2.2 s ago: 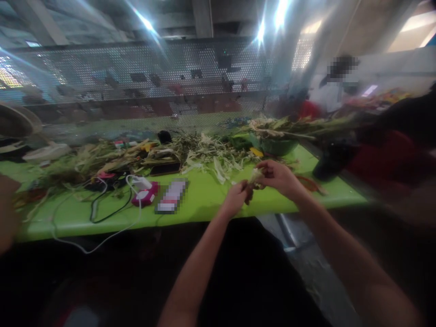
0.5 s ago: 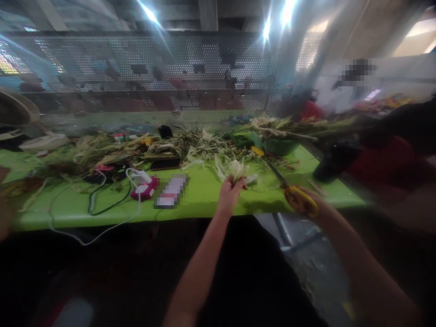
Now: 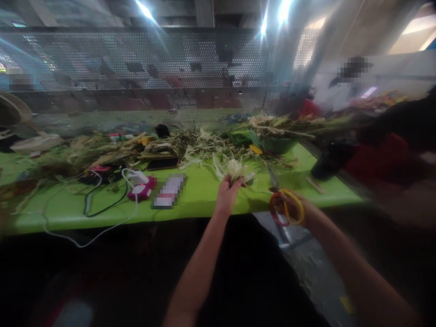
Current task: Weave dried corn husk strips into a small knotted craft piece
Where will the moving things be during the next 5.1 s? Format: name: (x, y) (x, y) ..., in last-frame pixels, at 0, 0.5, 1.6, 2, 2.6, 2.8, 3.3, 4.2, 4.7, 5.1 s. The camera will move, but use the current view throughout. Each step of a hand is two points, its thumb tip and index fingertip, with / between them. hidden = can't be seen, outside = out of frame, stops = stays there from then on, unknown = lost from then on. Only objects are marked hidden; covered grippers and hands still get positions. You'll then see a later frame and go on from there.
scissors with yellow and red handles: (279, 193) (292, 196) (285, 206) (285, 206) (284, 205) stops
pale corn husk bundle: (234, 173) (233, 172) (244, 178) (245, 177) (243, 176) (242, 175) (246, 178) stops
left hand: (243, 178)/(242, 177) (241, 177)/(241, 176) (250, 184)/(250, 181) (253, 184)/(252, 182) (249, 181)/(250, 182) (247, 180)/(248, 183) (249, 184)/(248, 186) (254, 185)/(251, 189) stops
right hand: (281, 195)/(274, 190) (295, 197)/(284, 194) (283, 210)/(273, 208) (283, 210)/(272, 208) (281, 210)/(274, 209) (285, 212)/(277, 203) (279, 216)/(275, 199) (278, 214)/(276, 200) (281, 217)/(276, 198) (280, 218)/(277, 198)

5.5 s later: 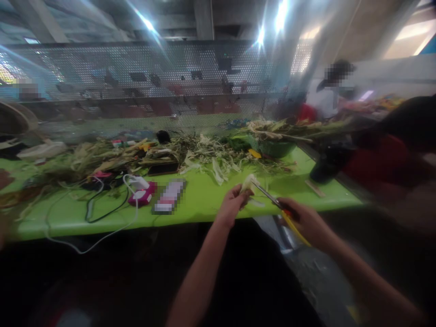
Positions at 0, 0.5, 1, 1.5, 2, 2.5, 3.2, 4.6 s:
scissors with yellow and red handles: (282, 209) (283, 211) (288, 210) (283, 208) (281, 207) (281, 208) (285, 209) (299, 183)
pale corn husk bundle: (247, 183) (245, 182) (246, 183) (250, 185) (250, 184) (252, 187) (255, 190) (224, 172)
left hand: (252, 190)/(251, 194) (246, 185)/(246, 186) (249, 186)/(247, 187) (252, 189)/(251, 191) (251, 190)/(250, 190) (253, 191)/(255, 194) (257, 194)/(258, 196) (233, 182)/(227, 174)
right hand: (278, 219)/(274, 204) (280, 221)/(276, 207) (286, 224)/(282, 207) (280, 222)/(277, 203) (278, 222)/(275, 202) (276, 218)/(273, 204) (281, 222)/(276, 203) (258, 199)/(259, 184)

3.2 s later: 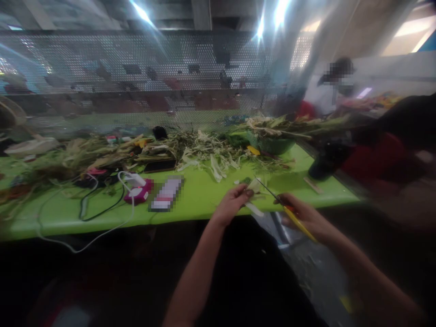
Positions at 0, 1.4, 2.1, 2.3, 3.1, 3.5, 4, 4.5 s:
scissors with yellow and red handles: (283, 206) (297, 180) stops
pale corn husk bundle: (253, 187) (222, 169) (230, 180) (230, 185) (216, 169) (230, 164) (233, 162) (237, 162)
left hand: (255, 191)/(256, 193) (232, 179)/(226, 171) (231, 187)/(232, 186) (231, 191)/(228, 193) (219, 176)/(218, 175) (233, 173)/(233, 175) (229, 165)/(231, 166) (229, 164)/(228, 172)
right hand: (280, 219)/(274, 200) (256, 195)/(257, 181) (260, 217)/(255, 204) unknown

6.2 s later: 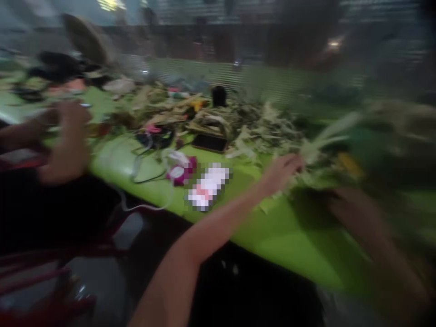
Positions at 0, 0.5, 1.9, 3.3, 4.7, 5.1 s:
pale corn husk bundle: (313, 153) (307, 156) (306, 154) (304, 161) (318, 166) (310, 163)
left hand: (303, 158)/(302, 173) (318, 170)/(310, 172) (314, 170)/(302, 174) (310, 175)/(303, 176) (325, 185)/(319, 179) (322, 178)/(311, 179)

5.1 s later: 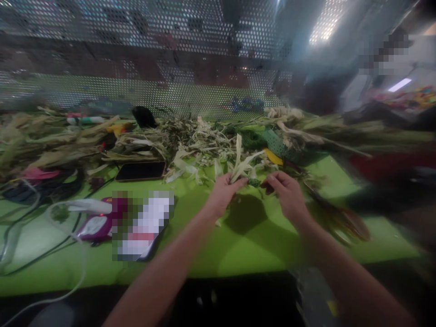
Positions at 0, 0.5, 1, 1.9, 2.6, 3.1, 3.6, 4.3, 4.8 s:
pale corn husk bundle: (240, 169) (241, 170) (238, 170) (244, 165) (257, 167) (237, 154) (247, 161) (248, 165) (251, 180)
small green thread bundle: (254, 183) (253, 186) (250, 186) hidden (256, 203) hidden hidden hidden hidden
left hand: (250, 179)/(245, 182) (250, 180)/(246, 181) (247, 179)/(242, 183) (242, 175)/(244, 185) (250, 181)/(251, 192) (231, 167)/(236, 176) (237, 174)/(237, 183) (242, 175)/(246, 184) (240, 182)/(238, 192)
right hand: (267, 177)/(266, 183) (262, 188)/(260, 189) (257, 189)/(257, 187) (286, 171)/(286, 172) (258, 174)/(259, 175) (252, 182)/(252, 184) (248, 185)/(248, 186) (253, 180)/(249, 180) (267, 187)/(264, 187)

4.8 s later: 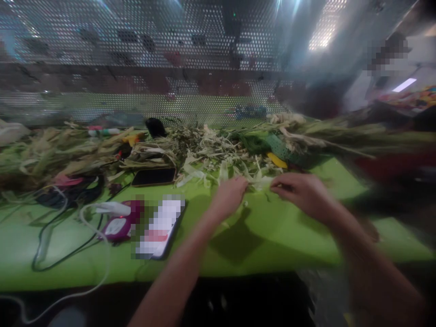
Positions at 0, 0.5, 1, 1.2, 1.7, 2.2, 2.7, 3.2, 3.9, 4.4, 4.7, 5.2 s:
pale corn husk bundle: (257, 183) (257, 160) (251, 181) (271, 197) (251, 176) (251, 167) (259, 164) (250, 169) (255, 166) (253, 177) (254, 184) (256, 188)
left hand: (247, 184)/(245, 194) (246, 174)/(248, 184) (242, 182)/(245, 190) (259, 194)/(262, 200) (239, 179)/(241, 187) (236, 174)/(240, 178) (244, 173)/(249, 179) (238, 174)/(241, 178) (246, 178)/(247, 181) (252, 182)/(251, 186) (251, 188)/(252, 184) (250, 194)/(256, 190)
right hand: (273, 188)/(270, 189) (259, 178)/(262, 178) (257, 192)/(249, 194) (266, 167)/(264, 170) (253, 188)/(249, 191) (248, 189)/(248, 193) (258, 177)/(259, 178) (249, 189)/(249, 194) (251, 183)/(252, 176) (257, 179)/(251, 179) (259, 181)/(256, 184) (262, 186)/(257, 188)

